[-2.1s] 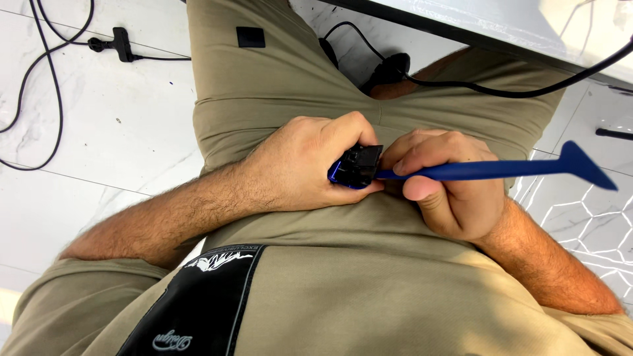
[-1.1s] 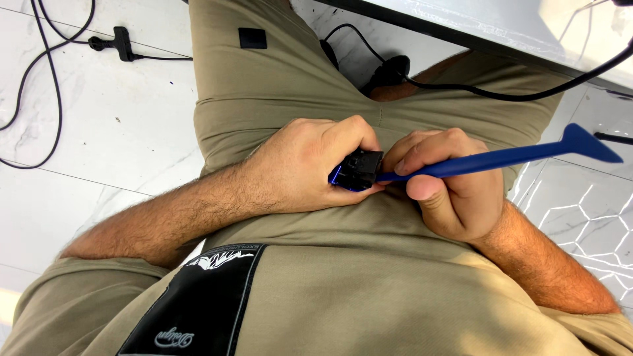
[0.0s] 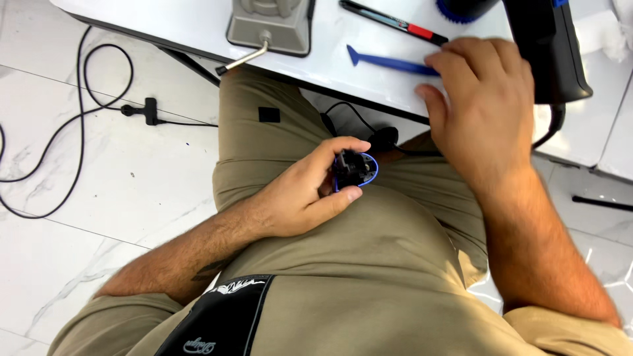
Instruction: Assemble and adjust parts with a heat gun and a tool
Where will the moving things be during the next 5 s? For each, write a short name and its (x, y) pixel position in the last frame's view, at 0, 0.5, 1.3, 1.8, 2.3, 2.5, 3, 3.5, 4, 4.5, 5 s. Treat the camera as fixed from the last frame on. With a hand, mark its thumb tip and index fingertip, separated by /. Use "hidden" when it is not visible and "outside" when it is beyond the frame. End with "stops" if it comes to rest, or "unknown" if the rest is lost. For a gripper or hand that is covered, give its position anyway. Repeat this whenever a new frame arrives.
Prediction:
blue and black plastic part: (354, 169) (361, 173) (359, 176) (353, 175) (356, 195) (359, 204) (362, 208) (359, 202) (367, 199) (370, 198) (366, 213)
left hand: (352, 191)/(365, 149) (373, 196)/(356, 149) (370, 210)/(357, 157) (371, 206)/(357, 149) (369, 235)/(376, 166) (375, 246)/(377, 182) (380, 239)/(375, 189) (377, 232)/(369, 184) (375, 205)/(373, 172) (352, 227)/(366, 182) (343, 250)/(355, 197)
right hand: (419, 90)/(430, 63) (374, 191)/(376, 159) (380, 184)/(383, 150) (368, 179)/(370, 157) (576, 186)/(493, 62) (408, 187)/(329, 144) (375, 157)/(315, 146) (452, 199)/(357, 158) (364, 229)/(357, 160) (359, 221)/(367, 169) (357, 236)/(363, 182)

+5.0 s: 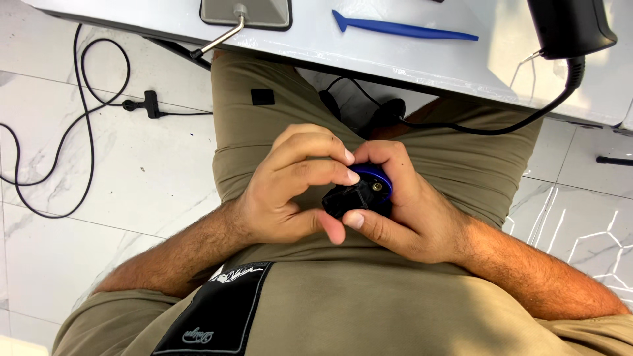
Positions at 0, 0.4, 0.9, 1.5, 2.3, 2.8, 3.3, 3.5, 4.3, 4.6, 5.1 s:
blue and black plastic part: (360, 193) (366, 190) (368, 197) (368, 204) (349, 191) (358, 164) (285, 118) (327, 117) (358, 137) (356, 140) (356, 145)
left hand: (336, 234)/(348, 177) (342, 220)/(352, 186) (351, 242)/(352, 195) (349, 251)/(355, 203) (355, 206)/(345, 174) (352, 185)/(350, 153) (287, 149)/(272, 96) (325, 142)/(311, 99) (365, 176)/(340, 126) (366, 187)/(341, 131) (371, 212)/(336, 145)
right hand: (352, 218)/(357, 160) (359, 202)/(353, 163) (363, 208)/(360, 172) (368, 221)/(361, 183) (359, 217)/(356, 163) (360, 197)/(367, 137) (406, 147)/(384, 138) (425, 137)/(405, 150) (379, 143)/(379, 108) (377, 144)/(371, 108) (368, 160)/(367, 107)

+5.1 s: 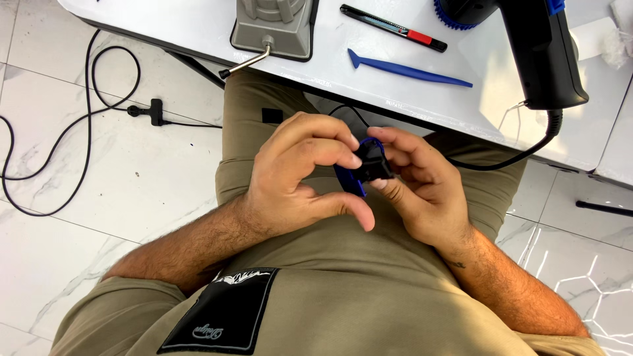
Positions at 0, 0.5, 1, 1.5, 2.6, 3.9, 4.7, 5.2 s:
blue and black plastic part: (362, 166) (342, 149) (313, 160) (330, 181) (338, 196) outside (381, 23) (362, 48)
blue plastic pry tool: (409, 71) (409, 71) (439, 78) (484, 224) (421, 227) (415, 164) (402, 161) (408, 168)
left hand: (372, 226)/(347, 163) (362, 174)/(355, 131) (336, 172)/(319, 132) (352, 211)/(347, 153) (347, 234)/(354, 171) (373, 52)/outside unknown
right hand: (371, 181)/(373, 134) (403, 124)/(392, 116) (438, 113)/(422, 121) (547, 254)/(464, 207) (400, 234)/(388, 225) (400, 167)/(392, 160) (386, 163)/(378, 157) (398, 170)/(390, 160)

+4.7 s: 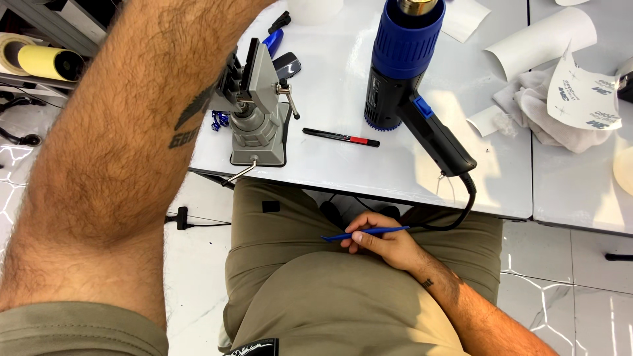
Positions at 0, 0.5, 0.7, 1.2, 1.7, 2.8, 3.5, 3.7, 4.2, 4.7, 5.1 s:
blue and black plastic part: (282, 158) (268, 173) (262, 179) (291, 222) (287, 223) (303, 230) (305, 226) (305, 224) (300, 222) (299, 231) (300, 229)
blue plastic pry tool: (366, 232) (367, 237) (387, 244) (364, 282) (342, 269) (351, 245) (355, 246) (356, 243) (356, 248) (357, 252) (356, 243)
right hand: (354, 236)/(347, 232) (358, 240)/(352, 233) (373, 250)/(368, 243) (354, 284)/(346, 268) (326, 270)/(321, 261) (317, 246)/(326, 240) (325, 230)/(322, 215) (322, 230)/(323, 212) (316, 234)/(321, 218) (316, 241)/(324, 221) (316, 238)/(321, 212)

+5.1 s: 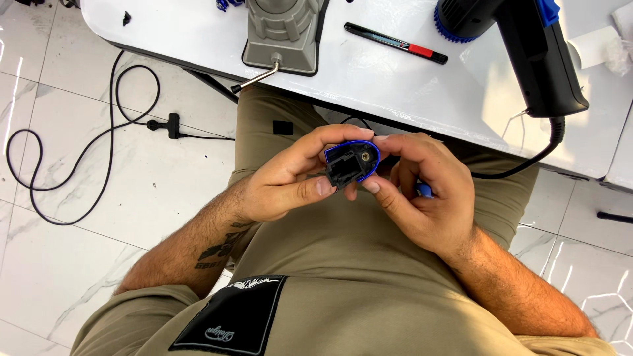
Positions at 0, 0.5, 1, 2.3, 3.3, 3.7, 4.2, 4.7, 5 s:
blue and black plastic part: (352, 163) (355, 156) (350, 144) outside outside outside (412, 117) (408, 151) (407, 149)
blue plastic pry tool: (423, 190) (427, 181) (419, 151) (431, 170) (444, 172) (495, 196) outside (573, 205) (565, 227)
left hand: (331, 186)/(366, 137) (337, 180)/(369, 129) (339, 171)/(365, 122) outside unknown
right hand: (367, 177)/(381, 144) (371, 174)/(381, 141) (421, 164)/(422, 151) (426, 175)/(414, 166) (442, 174)/(456, 165) (498, 180)/(478, 167) (631, 193)/(623, 164) (499, 175)/(481, 140) (477, 170)/(461, 141)

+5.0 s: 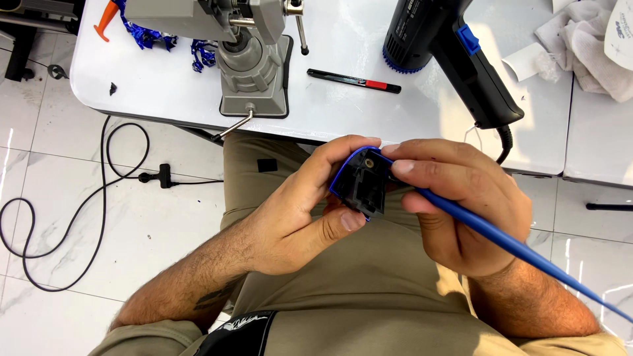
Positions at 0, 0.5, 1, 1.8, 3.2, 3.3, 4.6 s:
blue and black plastic part: (362, 182) (367, 185) (365, 191) (366, 191) (366, 189) (366, 189) (374, 194)
blue plastic pry tool: (494, 234) (499, 252) (522, 213) (496, 249) (497, 258) (496, 251) (503, 247)
left hand: (364, 217)/(376, 145) (370, 219)/(381, 150) (362, 225)/(384, 157) (368, 225)/(383, 163) (370, 223)/(379, 157) (369, 224)/(379, 157) (381, 229)/(377, 162)
right hand: (417, 194)/(402, 171) (410, 191)/(395, 172) (434, 190)/(416, 169) (403, 194)/(392, 176) (402, 199)/(396, 180) (400, 199)/(394, 180) (404, 197)/(399, 184)

